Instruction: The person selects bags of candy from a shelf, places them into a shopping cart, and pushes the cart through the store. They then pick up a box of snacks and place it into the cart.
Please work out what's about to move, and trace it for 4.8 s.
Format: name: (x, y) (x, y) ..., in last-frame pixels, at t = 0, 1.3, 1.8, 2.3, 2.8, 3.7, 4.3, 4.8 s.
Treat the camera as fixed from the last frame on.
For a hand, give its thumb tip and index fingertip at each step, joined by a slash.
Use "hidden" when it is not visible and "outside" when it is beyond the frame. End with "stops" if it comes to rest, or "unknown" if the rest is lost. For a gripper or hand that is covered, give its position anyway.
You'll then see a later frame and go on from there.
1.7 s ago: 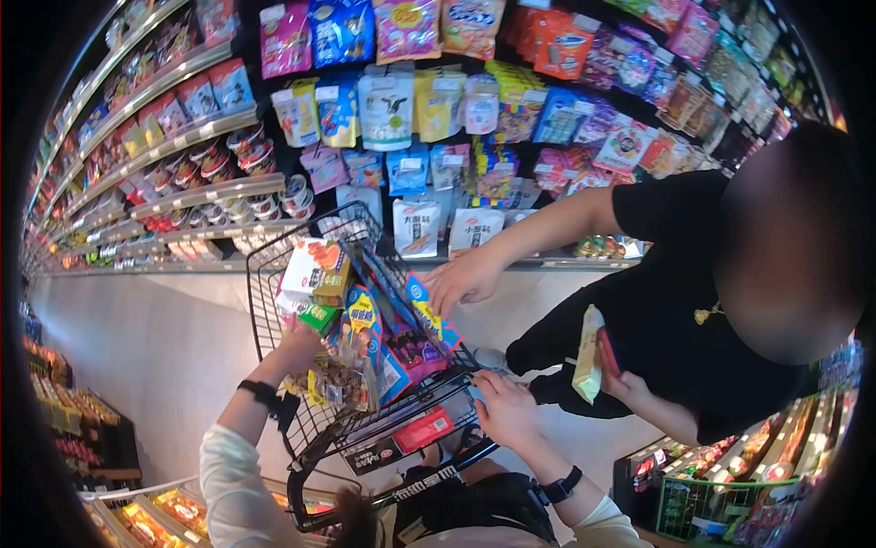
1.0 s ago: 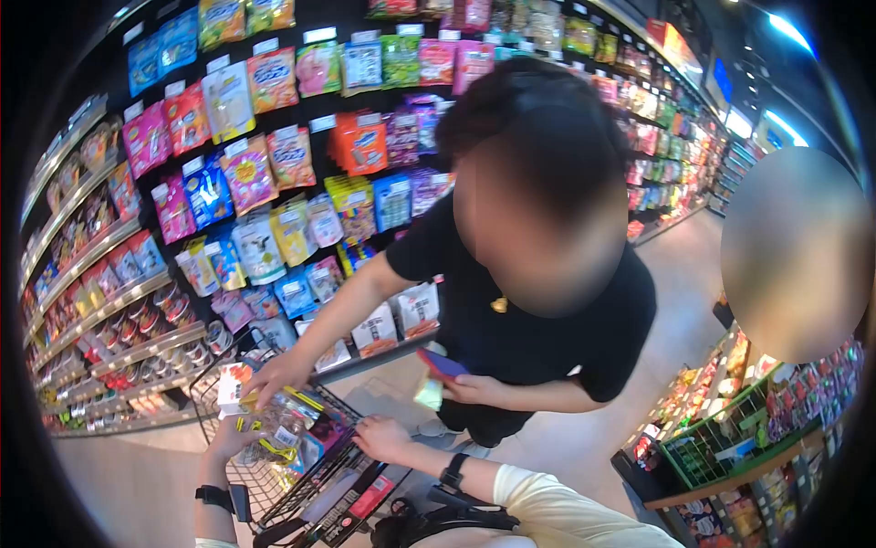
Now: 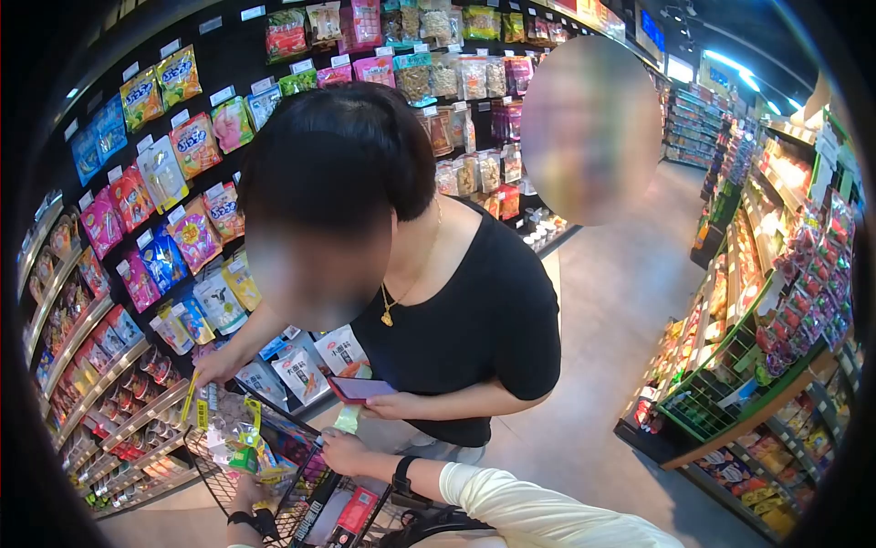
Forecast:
black wire shopping cart: (274, 469) (265, 482) (265, 486) (269, 483) (268, 487) (281, 494) (287, 497) (277, 494)
clear candy bag with yellow trim: (230, 427) (247, 510) stops
left hand: (268, 487)/(262, 482) (230, 535)/(217, 536) outside outside outside outside outside outside
right hand: (326, 459)/(336, 454) (326, 455)/(327, 444) (327, 449)/(327, 436) (306, 460)/(280, 435) (323, 465)/(331, 455) (361, 488)/(369, 485) (384, 514)/(392, 512) (374, 520)/(385, 518)

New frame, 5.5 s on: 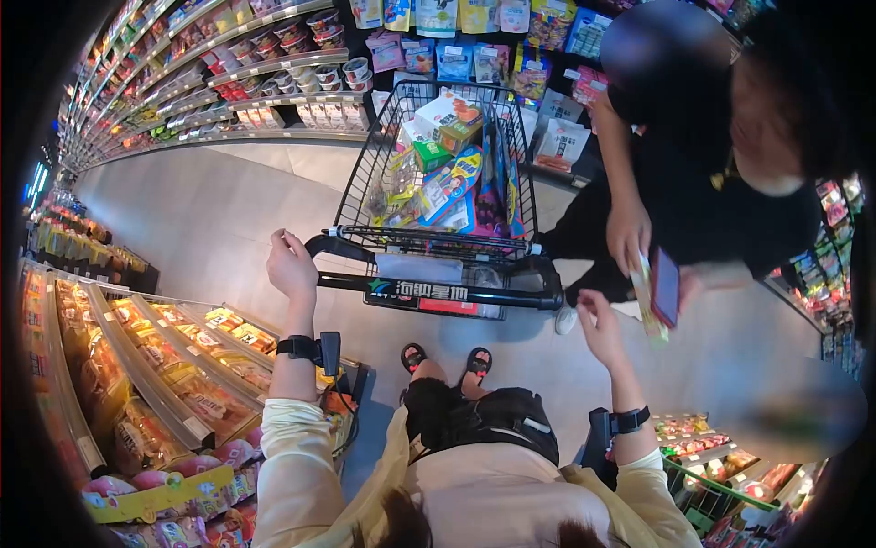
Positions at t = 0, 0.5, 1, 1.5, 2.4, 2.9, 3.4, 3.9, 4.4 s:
black wire shopping cart: (441, 195) (437, 190) (439, 186) (438, 182) (491, 179) stops
left hand: (290, 234)/(286, 234) (288, 237)/(286, 239) (301, 234)/(300, 241) (324, 241)/(312, 250) (577, 227)/(567, 208) (733, 231)/(737, 223) (746, 245)/(744, 246) (746, 227)/(743, 229) (790, 271)/(788, 273)
right hand: (581, 310)/(584, 293) (555, 275)/(541, 279) (547, 245)/(541, 254) (551, 222)/(548, 235) (664, 295)/(656, 300) (718, 305)/(710, 308) (745, 362)/(741, 362) (758, 362)/(756, 361) (749, 367)/(747, 366)

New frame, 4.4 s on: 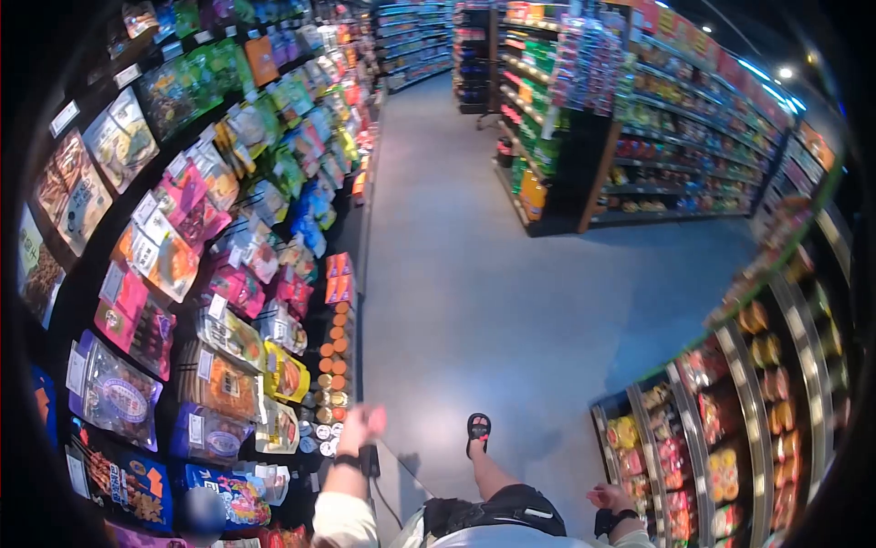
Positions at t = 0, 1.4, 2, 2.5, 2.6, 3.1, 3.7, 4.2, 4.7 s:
left hand: (371, 412)/(376, 410) (627, 500)/(625, 506) (668, 495)/(659, 496) unknown
right hand: (594, 487)/(590, 490) (374, 534)/(374, 531) outside unknown

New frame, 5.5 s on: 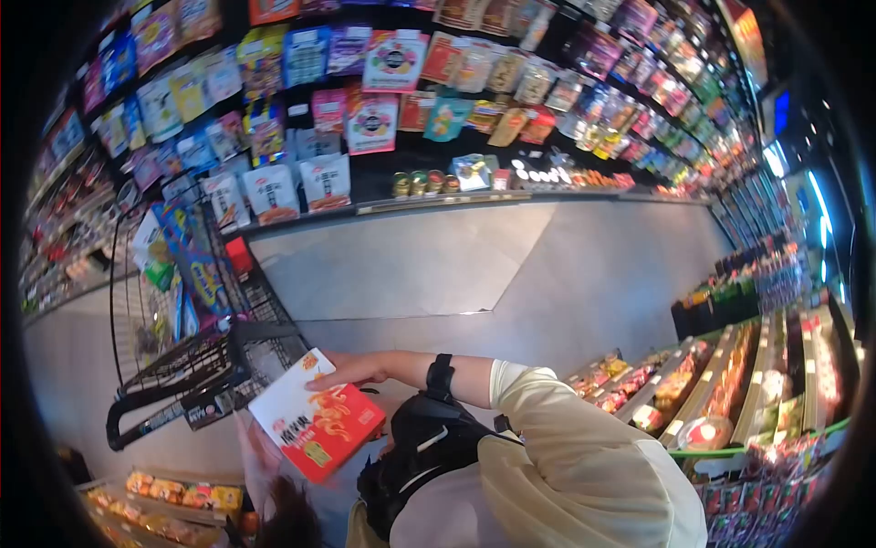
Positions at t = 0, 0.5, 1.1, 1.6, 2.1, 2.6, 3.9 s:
black wire shopping cart: (185, 308) (185, 308) (185, 308) (180, 305) (194, 314) (232, 317) (429, 346)
red and white snack box: (316, 415) (326, 392) (326, 368) (287, 250) (236, 262) (299, 206) (522, 220)
left hand: (260, 416)/(276, 402) (287, 385)/(303, 382) (237, 383)/(247, 356) (172, 399)/(165, 399) (222, 366)/(216, 382) (338, 293)/(336, 319) (579, 397)/(574, 408)
right hand: (315, 393)/(308, 375) (327, 345)/(335, 340) (333, 344)/(325, 332) (315, 246)/(315, 250) (250, 251)/(268, 229) (319, 192)/(321, 163) (563, 211)/(542, 184)

